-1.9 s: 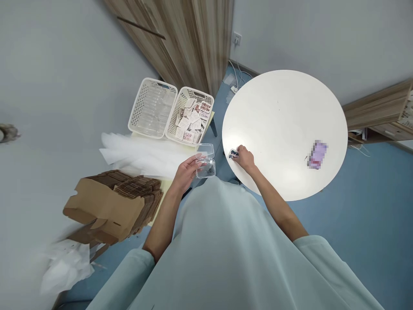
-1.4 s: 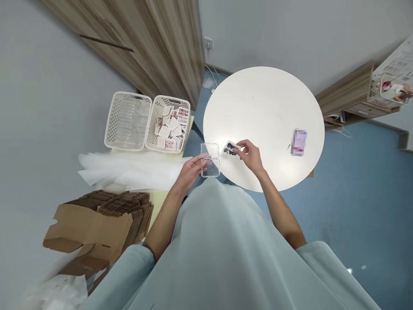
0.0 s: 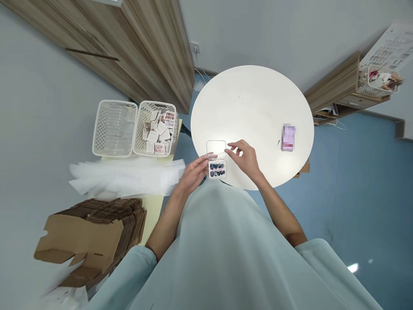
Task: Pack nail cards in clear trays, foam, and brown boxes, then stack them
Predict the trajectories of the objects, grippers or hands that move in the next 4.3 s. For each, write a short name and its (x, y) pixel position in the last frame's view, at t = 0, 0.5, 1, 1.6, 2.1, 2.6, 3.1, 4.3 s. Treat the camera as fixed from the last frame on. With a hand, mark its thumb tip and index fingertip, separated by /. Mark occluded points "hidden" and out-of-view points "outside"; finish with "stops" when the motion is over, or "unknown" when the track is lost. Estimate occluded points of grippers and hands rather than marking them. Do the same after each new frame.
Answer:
nail card with dark press-on nails: (217, 170) (217, 172) (217, 164) (219, 160) (212, 157) (211, 155) (207, 156) (207, 155)
clear plastic hinged tray: (217, 164) (217, 166) (217, 163) (219, 159) (212, 157) (210, 154) (207, 155) (207, 155)
left hand: (210, 160)/(214, 154) (209, 161)/(213, 156) (208, 156)/(211, 150) (211, 159)/(210, 152) (207, 162)/(204, 159) (204, 159)/(203, 156) (177, 167)/(177, 163) (118, 190)/(125, 184)
right hand: (224, 150)/(225, 148) (226, 143)/(226, 147) (223, 173)/(224, 168) (223, 167)/(225, 171) (214, 162)/(217, 167) (213, 159)/(213, 163) (195, 159)/(200, 163) (117, 182)/(124, 177)

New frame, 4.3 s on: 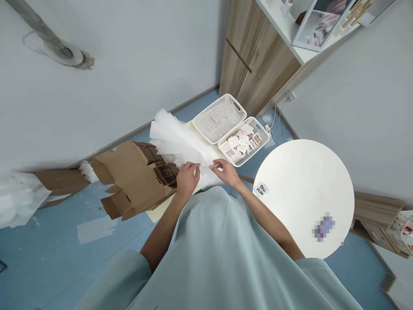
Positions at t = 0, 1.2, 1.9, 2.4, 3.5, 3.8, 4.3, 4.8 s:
nail card with dark press-on nails: (261, 190) (261, 190) (261, 190) hidden (276, 209) (276, 211) (278, 213) hidden
clear plastic hinged tray: (261, 190) (261, 190) (261, 190) hidden (276, 209) (277, 211) (278, 212) hidden
white foam sheet: (184, 148) (296, 191) (294, 206) (285, 201) (283, 203) (284, 206) (290, 205) (285, 197)
left hand: (198, 167)/(201, 165) (294, 211)/(289, 207) (286, 205)/(283, 204) (272, 192)/(271, 188) (268, 212)/(278, 206) (267, 211)/(279, 204) (272, 213)/(279, 205) (272, 206)/(268, 205)
right hand: (210, 166)/(211, 163) (304, 223)/(298, 221) (301, 224)/(298, 221) (292, 220)/(291, 220) (287, 228)/(285, 228) (284, 231)/(281, 231) (283, 225)/(280, 226) (265, 213)/(263, 213)

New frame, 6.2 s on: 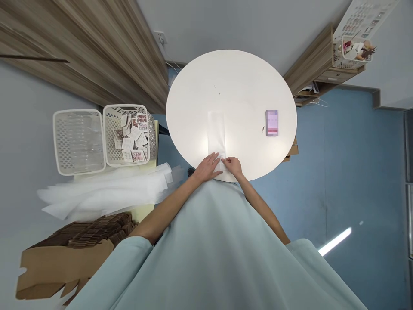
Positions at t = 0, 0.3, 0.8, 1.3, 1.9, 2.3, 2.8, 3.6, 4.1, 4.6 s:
white foam sheet: (217, 142) (218, 142) (214, 142) (212, 137) (212, 138) (213, 138) (212, 144) (212, 139) (213, 154) (213, 148)
left hand: (221, 171)/(222, 159) (214, 170)/(221, 160) (216, 167)/(220, 159) (211, 156)/(207, 152) (210, 150)/(212, 146) (212, 152)/(215, 145) (213, 157)/(211, 150) (210, 143)/(210, 135) (213, 166)/(214, 153) (212, 151)/(209, 151)
right hand: (222, 159)/(224, 163) (223, 159)/(226, 160) (226, 165)/(221, 157) (222, 152)/(222, 151) (221, 149)/(217, 144) (220, 156)/(216, 145) (218, 157)/(218, 151) (218, 144)/(215, 138) (217, 164)/(214, 155) (218, 152)/(217, 148)

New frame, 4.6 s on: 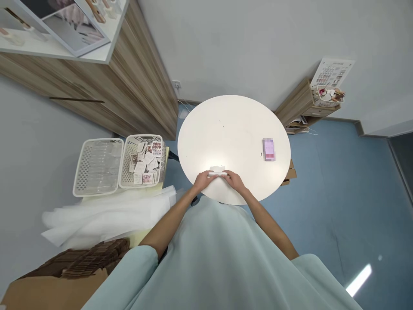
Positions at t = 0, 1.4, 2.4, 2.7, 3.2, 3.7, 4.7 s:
white foam sheet: (217, 171) (202, 175) stops
brown cardboard mailer box: (55, 294) (55, 294) (55, 294) (55, 294) outside outside (144, 230)
left hand: (217, 175)/(214, 174) (196, 181)/(195, 177) (152, 243)/(153, 232) (106, 294)/(100, 291) (95, 301)/(105, 290) (98, 300)/(109, 287) (155, 267)/(166, 256)
right hand: (223, 175)/(221, 172) (207, 185)/(206, 177) (189, 222)/(188, 213) (151, 260)/(150, 249) (114, 299)/(108, 291) (119, 292)/(118, 287) (186, 229)/(191, 218)

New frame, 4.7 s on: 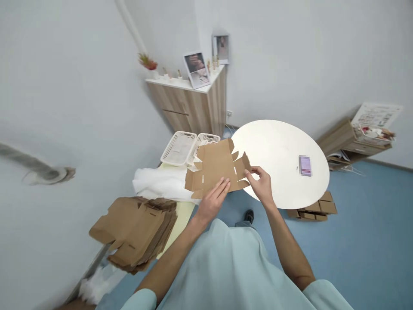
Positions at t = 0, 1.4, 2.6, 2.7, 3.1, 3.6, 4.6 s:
brown cardboard mailer box: (217, 169) (273, 168) (273, 168) (273, 168) (275, 168) stops
left hand: (217, 195)/(231, 182) (260, 185)/(264, 183) (257, 173)/(256, 167) (256, 174)/(254, 172) (267, 175)/(262, 174) (261, 176)/(262, 176) (263, 174)/(262, 176)
right hand: (246, 171)/(246, 170) (278, 170)/(279, 164) (275, 184)/(279, 167) (275, 184)/(278, 167) (275, 186)/(278, 167) (275, 185)/(279, 166) (292, 181)/(291, 181)

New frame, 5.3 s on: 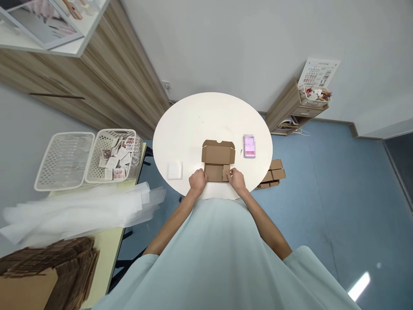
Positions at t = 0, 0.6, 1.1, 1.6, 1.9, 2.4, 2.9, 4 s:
white foam sheet: (175, 171) (175, 171) (176, 170) (205, 174) (218, 175) stops
left hand: (203, 174)/(203, 175) (207, 172)/(203, 177) (180, 172)/(169, 171) (199, 173)/(200, 169) (215, 173)/(217, 163) (214, 174)/(214, 172) (214, 178)/(217, 172) (205, 160)/(197, 149)
right hand: (227, 173)/(229, 172) (229, 174)/(231, 176) (234, 178)/(235, 184) (227, 173)/(229, 164) (224, 176)/(226, 169) (224, 176)/(224, 174) (223, 176)/(224, 174) (231, 156)/(237, 149)

